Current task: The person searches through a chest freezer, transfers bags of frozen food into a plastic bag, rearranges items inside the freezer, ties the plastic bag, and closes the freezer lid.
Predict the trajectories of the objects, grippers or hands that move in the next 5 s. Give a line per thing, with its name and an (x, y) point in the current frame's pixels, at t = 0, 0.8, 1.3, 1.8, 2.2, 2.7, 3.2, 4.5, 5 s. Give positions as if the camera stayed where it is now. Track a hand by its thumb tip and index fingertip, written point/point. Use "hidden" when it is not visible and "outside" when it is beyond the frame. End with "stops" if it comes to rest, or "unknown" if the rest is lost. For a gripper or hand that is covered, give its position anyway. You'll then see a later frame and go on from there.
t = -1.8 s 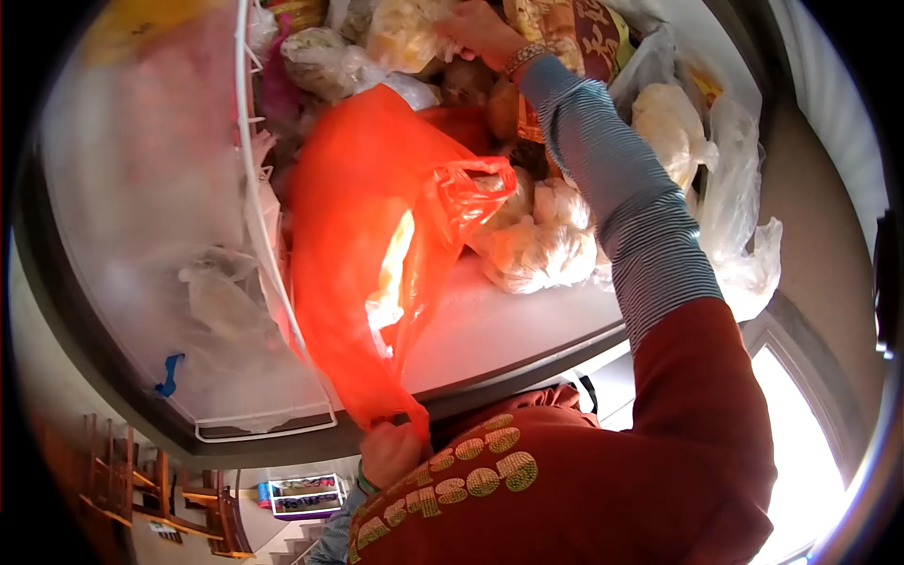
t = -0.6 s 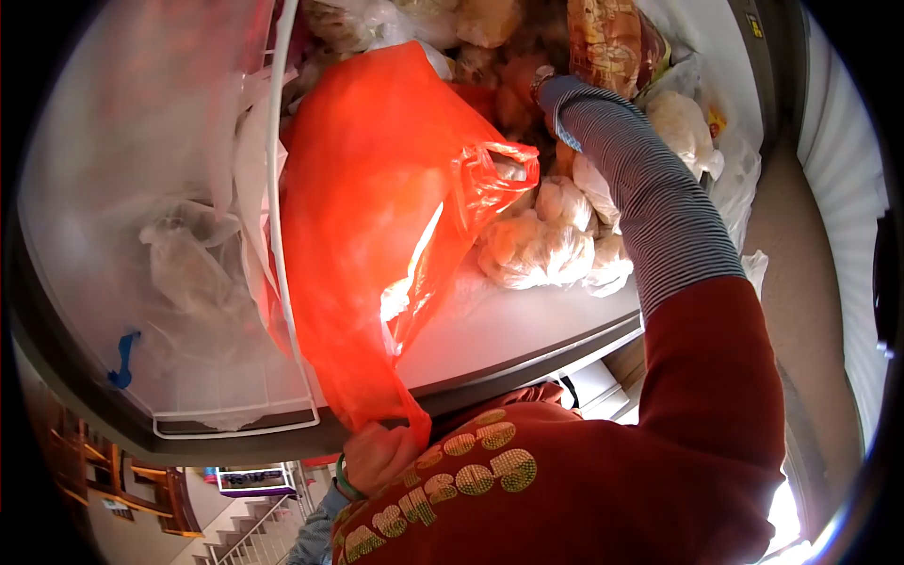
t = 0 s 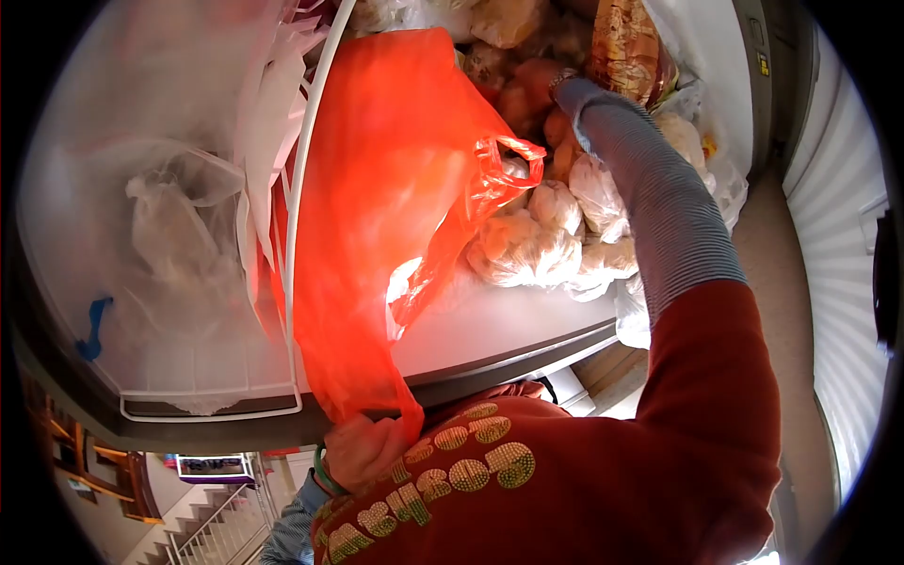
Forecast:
red plastic carrier bag: (388, 184) (382, 183) (385, 184) (386, 172) (394, 172) (376, 168) (394, 175) (401, 190) (408, 191)
clear bag of yellow frozen chunks: hidden (517, 107) (498, 65) (459, 14) (467, 12) (469, 13) (494, 24) stops
knotted clear bag of pale round slices: hidden hidden hidden (537, 106) (537, 106) (537, 106) (537, 106) (510, 107) (526, 120)
left hand: (389, 447)/(402, 424) (389, 444)/(401, 431) (398, 435)/(398, 418) (406, 439)/(399, 436) (398, 423)/(399, 417) (383, 428)/(387, 414) (394, 416)/(399, 409) stops
right hand: (525, 97)/(514, 79) (526, 102)/(500, 87) (518, 68)/(506, 27) (494, 11)/outside (491, 12)/outside outside (517, 27)/(528, 15) (511, 110)/(493, 69) (512, 102)/(490, 73)

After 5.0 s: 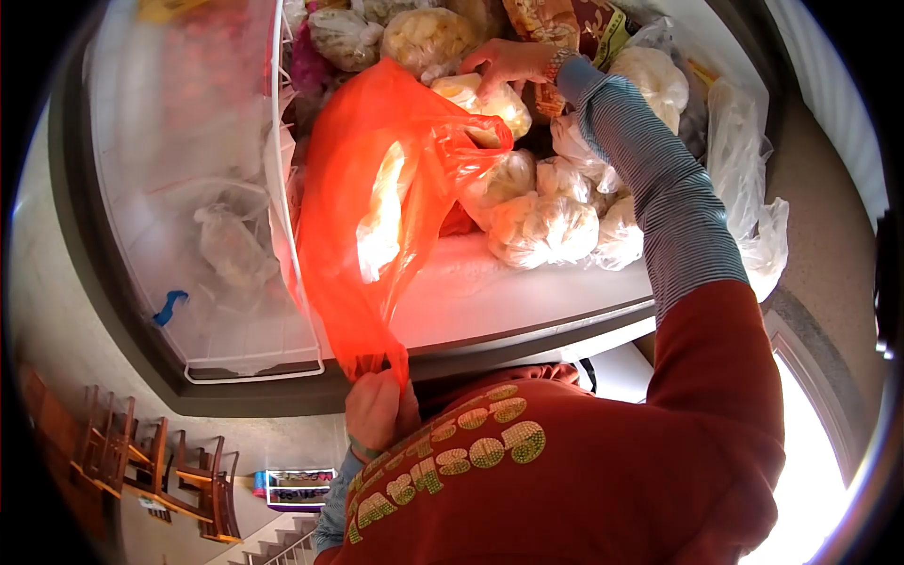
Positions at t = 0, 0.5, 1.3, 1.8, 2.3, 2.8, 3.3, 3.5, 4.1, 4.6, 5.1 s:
red plastic carrier bag: (381, 184) (403, 185) (394, 191) (387, 195) (427, 252) (417, 245) (377, 251) (397, 256) (403, 245) (396, 227) (359, 224)
knotted clear bag of pale round slices: (480, 106) (468, 98) (505, 68) (504, 62) (690, 191) (454, 254) (447, 323) (456, 221) (450, 222) (444, 216) (489, 204)
left hand: (400, 377)/(394, 376) (390, 371)/(390, 369) (399, 375)/(395, 368) (401, 376)/(398, 369) (350, 391)/(327, 296) (323, 409)/(321, 304) (352, 382)/(316, 313) (368, 375)/(331, 307) (404, 360)/(369, 296) (445, 333)/(397, 276) (442, 280)/(376, 235)
right hand: (482, 98)/(460, 81) (443, 102)/(433, 84) (498, 68)/(486, 34) (509, 55)/(487, 31) (680, 51)/outside (421, 278)/(377, 294) (447, 241)/(446, 171) (460, 193)/(464, 134) (448, 211)/(447, 153) (439, 213)/(446, 145) (485, 139)/(444, 137)

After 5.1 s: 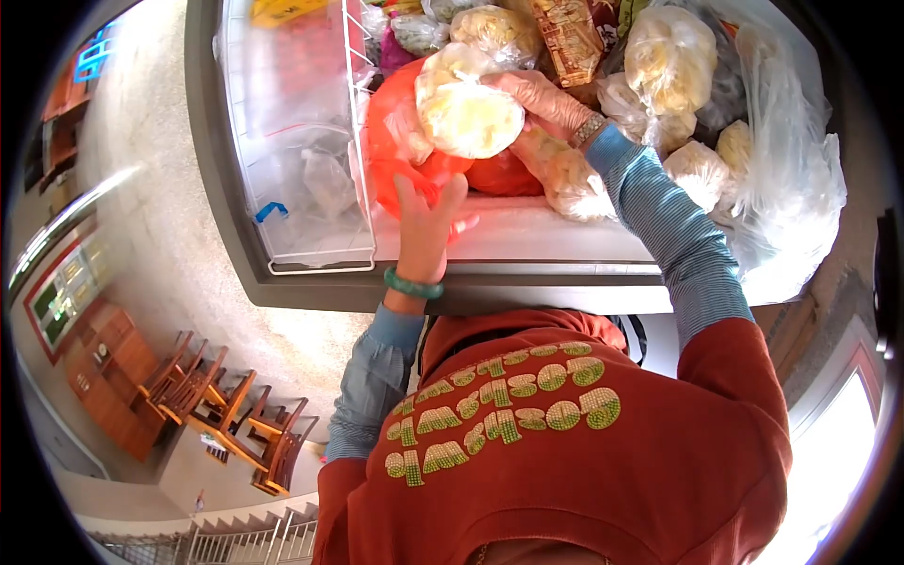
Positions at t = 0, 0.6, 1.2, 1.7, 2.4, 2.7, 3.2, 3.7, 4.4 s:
red plastic carrier bag: (403, 141) (433, 92) (435, 113) (430, 262) (451, 182) (447, 175) (455, 171) (465, 172) (466, 173)
knotted clear bag of pale round slices: (468, 105) (453, 139) (454, 63) (484, 192) hidden hidden hidden hidden hidden
small clear bag of pale yellow food: hidden hidden hidden hidden hidden hidden (566, 76) (569, 77) (546, 85)
left hand: (462, 183)/(422, 158) (446, 150)/(428, 122) (408, 185)/(430, 195) (274, 308)/(348, 290) (463, 311)/(433, 238) (430, 291)/(431, 300) (436, 304)/(429, 300) (439, 312)/(419, 311) (443, 322)/(431, 304)
right hand: (491, 79)/(479, 91) outside outside unknown

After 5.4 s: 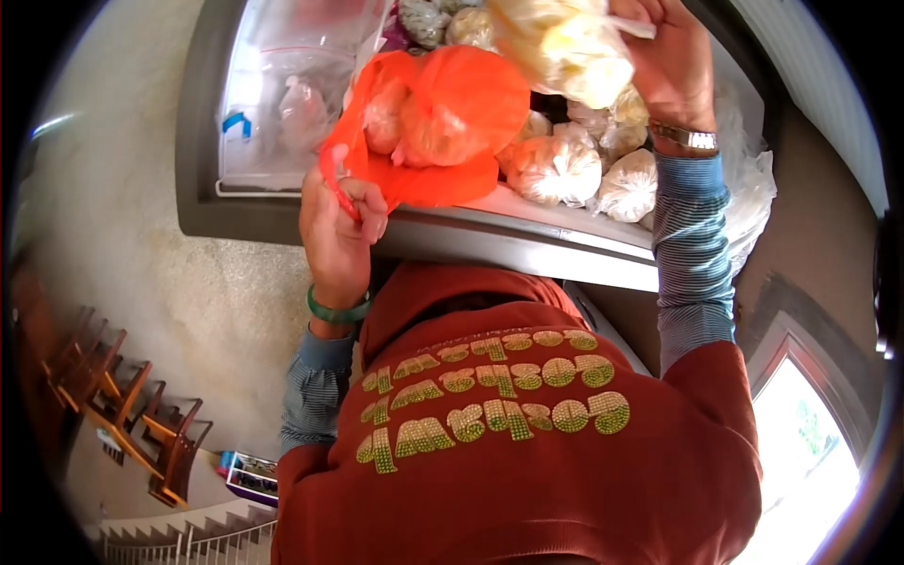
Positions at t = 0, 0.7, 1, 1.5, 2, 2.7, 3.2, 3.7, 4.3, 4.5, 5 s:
red plastic carrier bag: (431, 124) (411, 119) (450, 115) (593, 130) hidden (65, 452) (191, 276) (240, 199) (264, 143) (265, 142) (257, 152)
small clear bag of pale yellow food: (562, 49) (398, 147) (428, 133) (572, 163) (859, 328) hidden hidden hidden hidden hidden hidden
left hand: (321, 185)/(348, 145) (327, 207)/(365, 173) (352, 207)/(387, 176) (519, 99)/(558, 120) unknown
right hand: outside/(654, 7) (383, 150)/(369, 97) (507, 74)/(519, 24) (657, 24)/(643, 18) unknown

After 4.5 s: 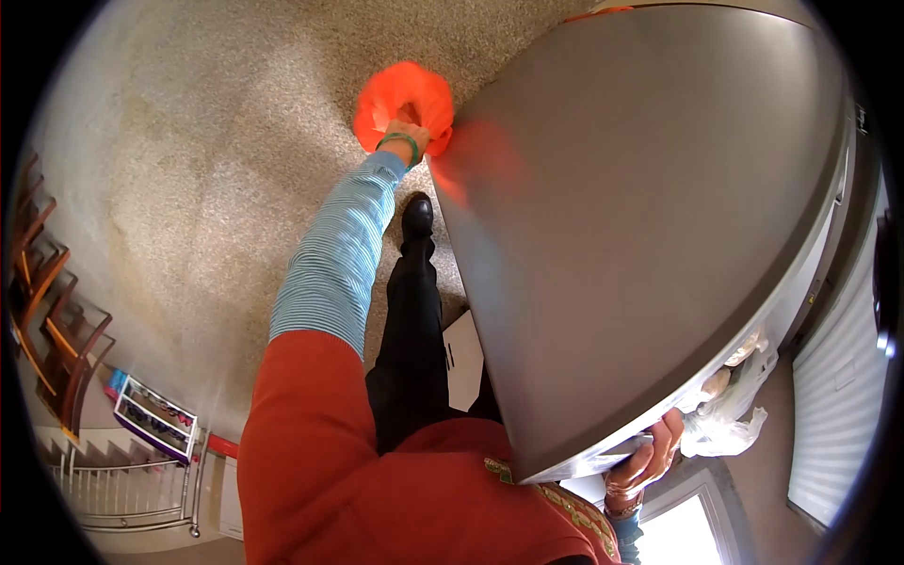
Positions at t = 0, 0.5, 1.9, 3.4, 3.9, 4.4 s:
clear bag of yellow frozen chunks: (738, 272) (738, 272) (738, 272) (744, 261) (774, 355) (767, 357)
right hand: (650, 442)/(650, 414) (650, 441)/(651, 413) (739, 382)/(749, 373) (741, 273)/(745, 264) (764, 367)/(779, 343) (761, 373)/(775, 348)

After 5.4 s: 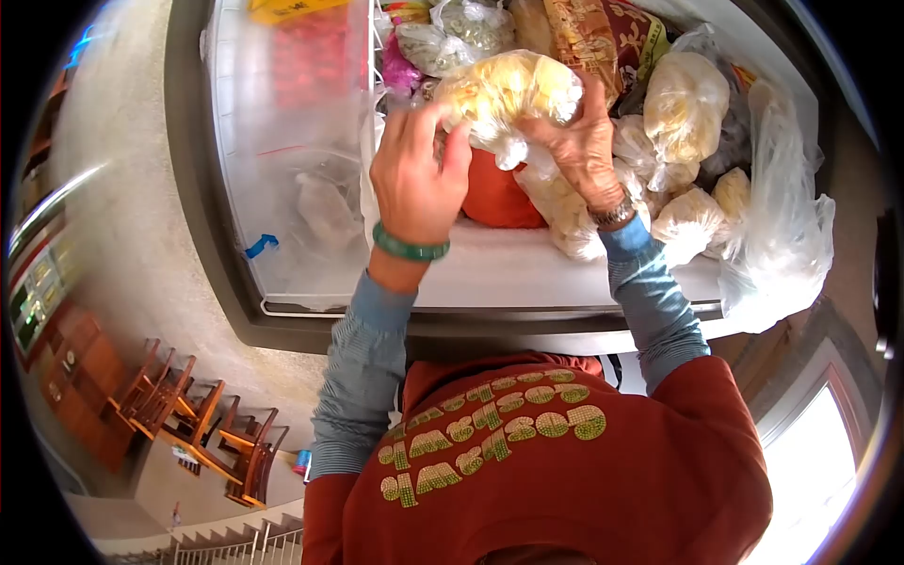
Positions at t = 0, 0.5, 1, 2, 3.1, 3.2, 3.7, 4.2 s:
clear bag of yellow frozen chunks: (508, 96) (538, 108) (509, 110) (429, 24) (511, 52) (516, 71) (512, 78) (512, 78)
large clear bag of cream-colored food: (685, 107) (685, 107) (685, 107) (685, 107) (685, 107) (685, 107) (682, 106) (658, 108)
left hand: (459, 130)/(448, 112) (482, 115)/(480, 108) (448, 197)/(450, 194) (419, 314)/(421, 312) (411, 321)/(414, 316) (412, 322)/(414, 319) (413, 324)/(416, 326) (407, 323)/(406, 325)
right hand: (522, 121)/(561, 72) (550, 138)/(597, 83) (522, 123)/(558, 86) (493, 53)/(503, 59) (533, 69)/(511, 73) (528, 89)/(515, 88) (684, 100)/(711, 85) (663, 91)/(678, 75)

